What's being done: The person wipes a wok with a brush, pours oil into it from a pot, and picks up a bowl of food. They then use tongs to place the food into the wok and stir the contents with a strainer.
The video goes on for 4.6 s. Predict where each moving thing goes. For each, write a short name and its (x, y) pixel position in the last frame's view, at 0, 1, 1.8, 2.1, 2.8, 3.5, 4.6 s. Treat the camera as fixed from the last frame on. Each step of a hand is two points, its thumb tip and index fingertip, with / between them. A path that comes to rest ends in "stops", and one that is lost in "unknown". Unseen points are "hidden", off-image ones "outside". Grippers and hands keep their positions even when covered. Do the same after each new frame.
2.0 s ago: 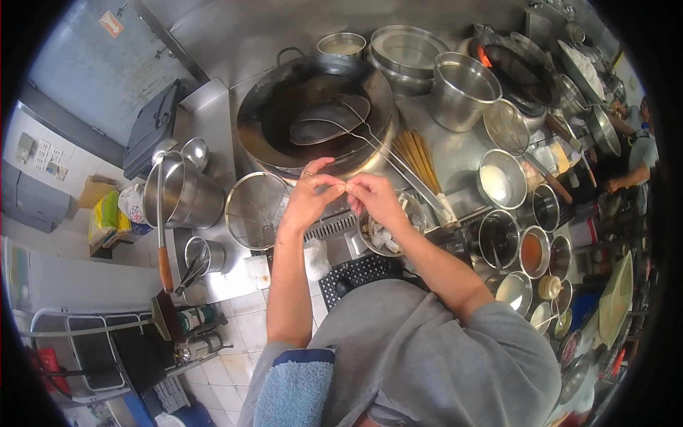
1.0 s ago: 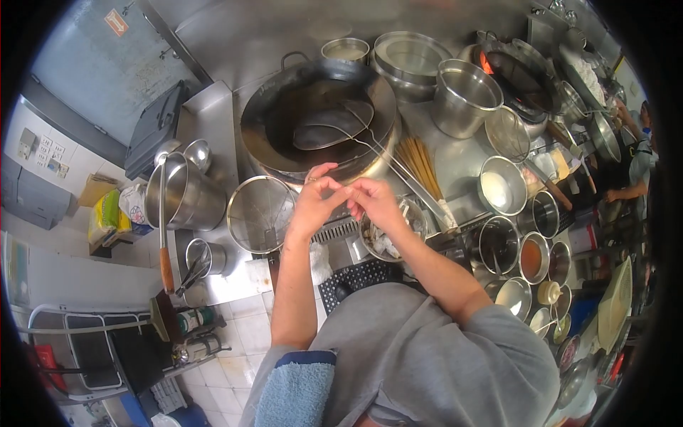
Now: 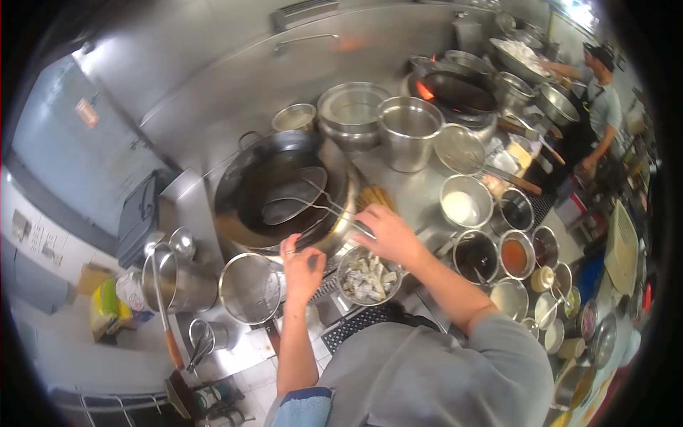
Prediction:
long-handled wire mesh skimmer: (303, 199) (274, 180) (290, 211) (303, 209) (301, 176) (273, 195) (317, 187)
left hand: (322, 257)/(319, 256) (320, 264)/(317, 259) (310, 243)/(300, 236) (320, 234)/(308, 232) (318, 230)/(312, 234) stops
right hand: (357, 240)/(358, 218) (336, 216)/(328, 201) (373, 240)/(358, 223) (409, 235)/(392, 216) (390, 207)/(377, 191) (357, 229)/(345, 212) (405, 216)/(398, 202)

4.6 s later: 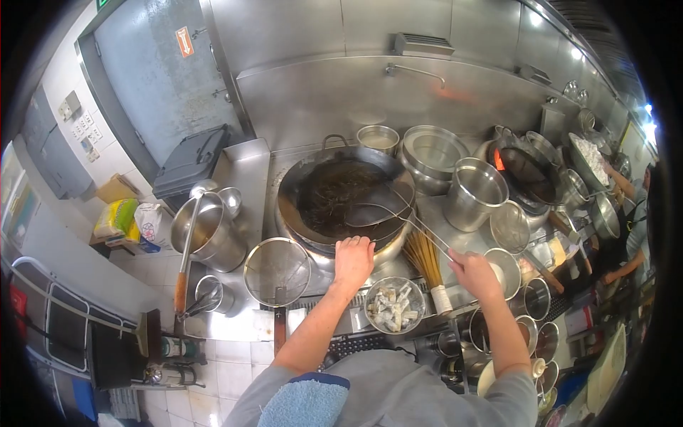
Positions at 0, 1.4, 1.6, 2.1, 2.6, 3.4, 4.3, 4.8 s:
long-handled wire mesh skimmer: (385, 209) (346, 201) (353, 208) (381, 216) (383, 213) (384, 217) (370, 201) (347, 188)
left hand: (373, 246)/(367, 247) (373, 245)/(368, 248) (373, 245)/(368, 248) (373, 245)/(368, 248) (365, 247)/(355, 251) (333, 249)/(320, 252) (331, 245)/(320, 251) (328, 241)/(321, 249)
right hand: (454, 266)/(452, 252) (406, 263)/(407, 249) (420, 270)/(418, 256) (457, 274)/(456, 260) (451, 272)/(450, 258) (449, 279)/(448, 264) (433, 259)/(433, 246) (401, 246)/(402, 234)

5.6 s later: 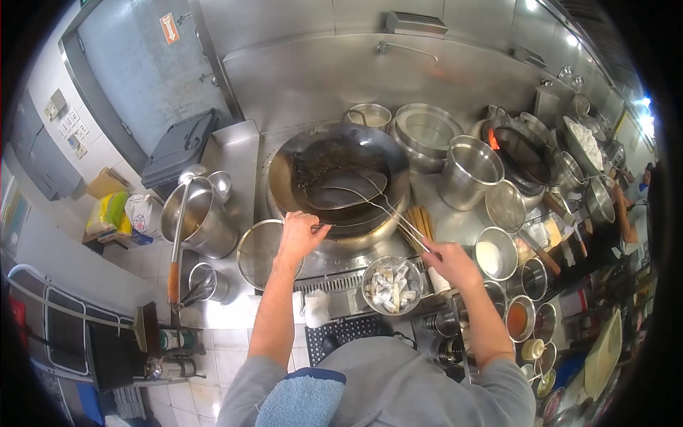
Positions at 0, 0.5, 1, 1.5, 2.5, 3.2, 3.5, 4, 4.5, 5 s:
long-handled wire mesh skimmer: (353, 192) (381, 197) (374, 177) (348, 167) (360, 199) (380, 180) (366, 171) (341, 170) (348, 192) (382, 202)
right hand: (427, 257)/(425, 241) (461, 253)/(458, 237) (439, 237)/(437, 222) (404, 230)/(404, 216) (440, 262)/(438, 245) (444, 243)/(443, 228) (418, 236)/(418, 222) (392, 238)/(393, 222) (414, 259)/(413, 242) (461, 262)/(458, 246)

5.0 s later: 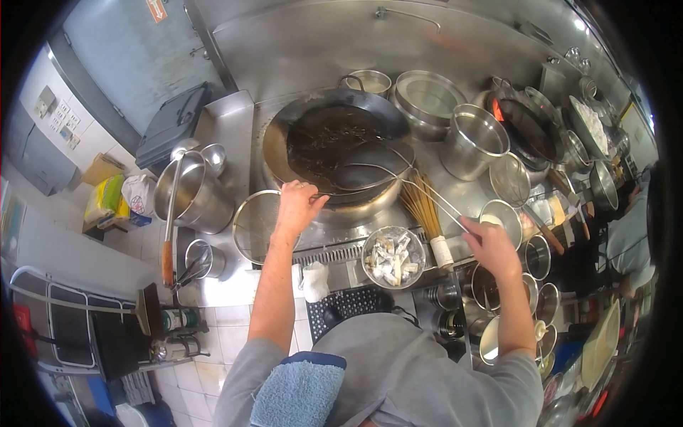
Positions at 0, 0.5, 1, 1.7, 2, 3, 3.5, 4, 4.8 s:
long-handled wire mesh skimmer: (382, 169) (381, 149) (346, 130) (345, 153) (363, 166) (369, 138) (340, 130) (352, 159) (390, 155)
right hand: (466, 236)/(464, 218) (458, 215)/(455, 198) (405, 198)/(405, 183) (421, 221)/(419, 204) (452, 231)/(448, 214) (437, 202)/(435, 186) (400, 201)/(400, 186) (431, 226)/(428, 209) (479, 211)/(475, 196)

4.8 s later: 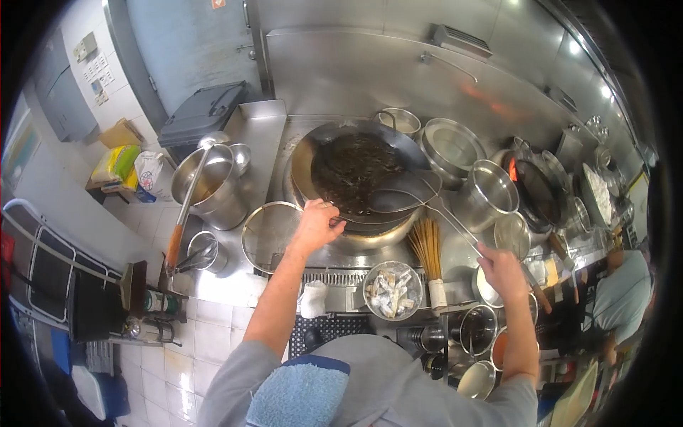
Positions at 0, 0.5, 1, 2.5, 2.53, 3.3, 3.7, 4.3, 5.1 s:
long-handled wire mesh skimmer: (411, 195) (381, 167) (366, 167) (476, 152) (482, 157) (500, 186) stops
steel bowl of battered food pieces: (392, 290) (392, 290) (392, 290) (392, 290) (392, 290) (392, 290) (392, 290) (390, 292) (354, 301)
left hand: (343, 224)/(333, 223) (344, 224)/(333, 223) (343, 224)/(332, 224) (344, 222)/(337, 222) (344, 221)/(337, 222) (345, 221)/(336, 222) (366, 242)/(366, 240) (417, 278)/(417, 276) (321, 307)/(320, 307)
right hand: (482, 260)/(481, 246) (431, 239)/(433, 225) (414, 239)/(417, 225) (490, 251)/(489, 242) (495, 252)/(493, 244) (422, 354)/(414, 360) (379, 423)/(379, 426) (397, 415)/(396, 413) (394, 385)/(392, 386)

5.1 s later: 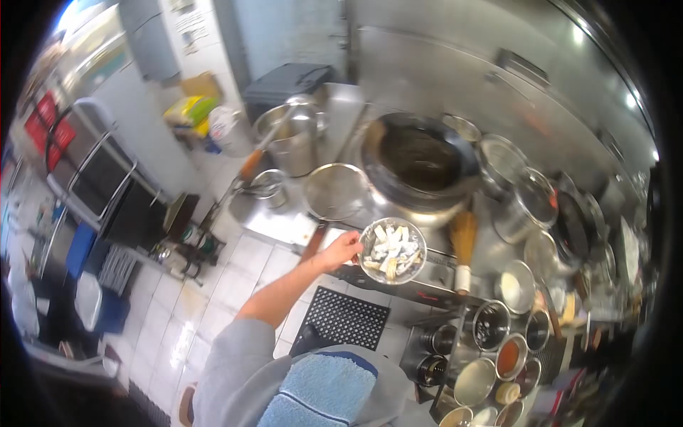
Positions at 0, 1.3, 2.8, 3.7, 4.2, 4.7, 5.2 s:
steel bowl of battered food pieces: (392, 251) (225, 292) (350, 176) (450, 170) (450, 154) (449, 145) (433, 147)
metal tongs: (256, 190) (230, 193) (421, 274) (467, 158) (468, 157) (462, 162) (441, 162)
left hand: (363, 247)/(361, 248) (211, 312)/(210, 305) (327, 176)/(330, 174) (444, 152)/(444, 146) (447, 138)/(446, 135) (441, 135)/(439, 129) (421, 136)/(420, 131)
right hand: (396, 370)/(393, 371) (216, 211)/(215, 212) (416, 288)/(430, 282) (478, 176)/(480, 174) (486, 178)/(486, 174) (483, 179)/(484, 176) (460, 175)/(462, 175)

